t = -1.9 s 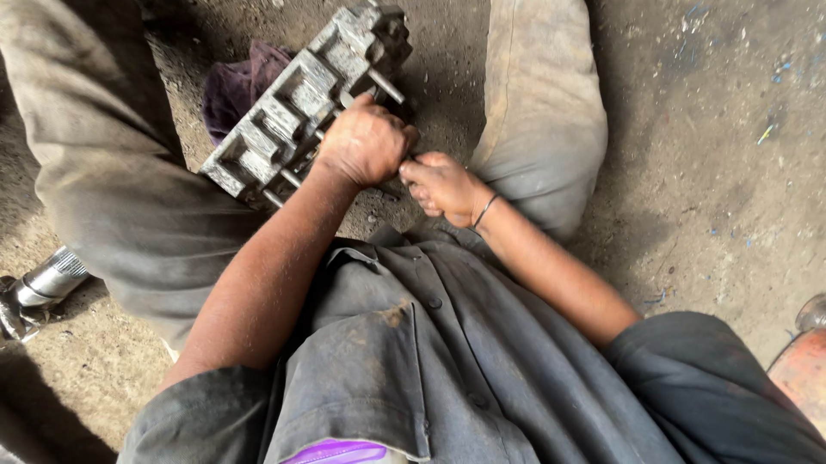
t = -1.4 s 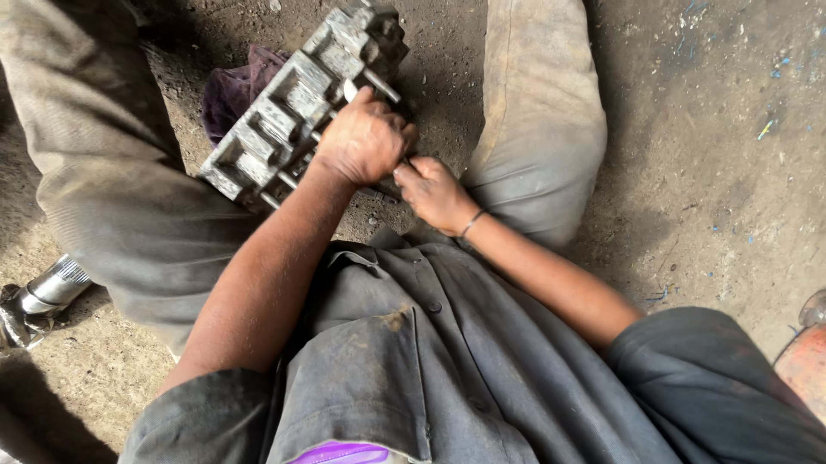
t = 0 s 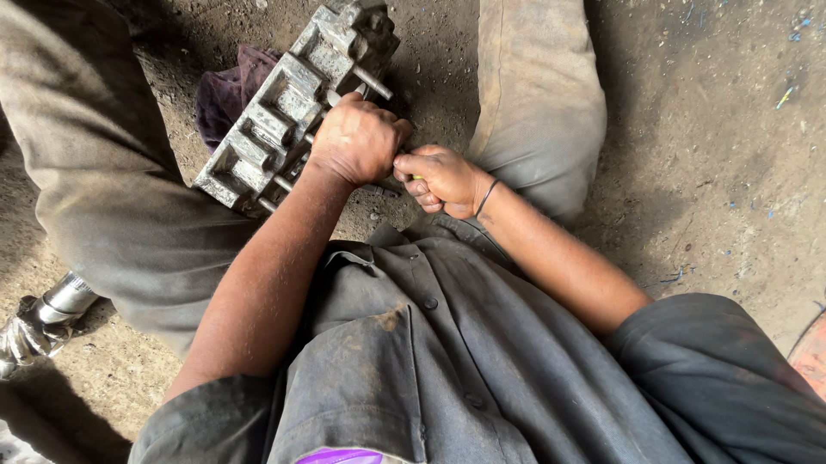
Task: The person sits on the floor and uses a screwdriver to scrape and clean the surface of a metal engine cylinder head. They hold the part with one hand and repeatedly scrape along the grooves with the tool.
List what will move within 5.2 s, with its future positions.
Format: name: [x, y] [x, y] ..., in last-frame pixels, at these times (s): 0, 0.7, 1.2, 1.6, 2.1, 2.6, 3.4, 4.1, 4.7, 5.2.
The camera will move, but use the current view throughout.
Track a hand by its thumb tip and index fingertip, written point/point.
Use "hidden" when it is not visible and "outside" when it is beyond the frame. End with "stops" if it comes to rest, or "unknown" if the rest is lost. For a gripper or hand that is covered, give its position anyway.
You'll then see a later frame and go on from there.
left hand: [398, 150]/[392, 141] [396, 140]/[388, 139] [393, 149]/[389, 142] [397, 136]/[382, 139] [392, 142]/[388, 138] [395, 149]/[386, 140] [387, 156]/[385, 139] [390, 151]/[389, 140] [388, 169]/[382, 144] [385, 142]/[384, 134]
right hand: [399, 164]/[410, 179] [390, 162]/[400, 172] [392, 161]/[405, 177] [388, 162]/[398, 180] [387, 161]/[397, 178] [393, 164]/[402, 179] [382, 161]/[387, 182] [385, 164]/[394, 183] [381, 163]/[390, 180] [380, 163]/[389, 178]

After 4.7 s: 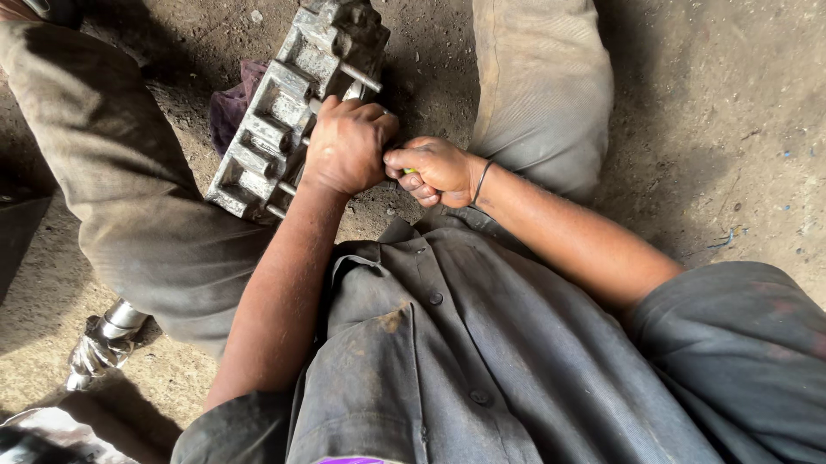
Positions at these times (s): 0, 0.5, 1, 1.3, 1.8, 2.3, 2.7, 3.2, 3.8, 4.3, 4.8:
knife with yellow-green handle: [372, 148] [376, 141] [372, 139] [390, 130] [370, 153] [376, 142] [372, 152] [385, 126] [381, 127] [375, 146] [377, 152]
left hand: [397, 163]/[387, 139] [391, 136]/[389, 128] [389, 143]/[384, 131] [401, 129]/[399, 119] [385, 156]/[383, 137] [384, 133]/[376, 139] [394, 158]/[387, 135] [393, 127]/[389, 119] [392, 130]/[388, 118] [385, 145]/[381, 134] [391, 157]/[385, 134]

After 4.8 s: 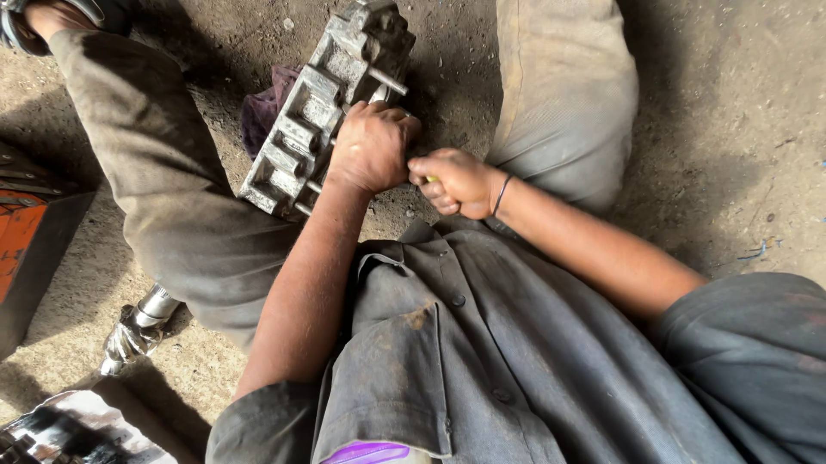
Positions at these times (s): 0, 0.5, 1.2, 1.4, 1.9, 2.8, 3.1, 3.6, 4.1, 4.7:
metal engine cylinder head: [325, 113] [326, 112] [329, 117] [322, 108] [315, 102] [317, 106] [317, 104] [313, 102] stops
knife with yellow-green handle: [399, 155] [411, 126] [432, 67] [419, 74] [395, 110] [407, 93] [402, 91] [397, 99] stops
left hand: [412, 160]/[406, 137] [422, 121]/[425, 104] [339, 138]/[291, 115] [315, 102]/[261, 106] [292, 86]/[238, 83] [421, 103]/[411, 75] [415, 110]/[408, 84] [411, 118]/[406, 97] [412, 113]/[408, 93] [411, 110]/[404, 88]
right hand: [414, 165]/[423, 180] [421, 151]/[428, 161] [442, 111]/[450, 129] [434, 117]/[445, 133] [427, 124]/[427, 133] [423, 112]/[427, 103] [415, 120]/[418, 106] [410, 119]/[417, 124] [412, 115]/[416, 113] [416, 126]/[413, 107]

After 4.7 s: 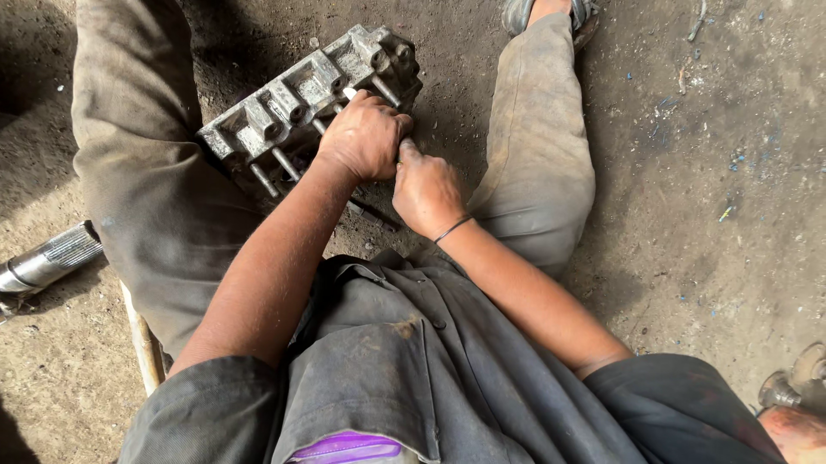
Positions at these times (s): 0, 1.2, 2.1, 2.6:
left hand: [401, 154]/[399, 133] [398, 158]/[388, 143] [404, 144]/[397, 115] [405, 141]/[397, 124]
right hand: [403, 168]/[404, 152] [399, 157]/[405, 161] [405, 156]/[404, 142] [405, 150]/[398, 134]

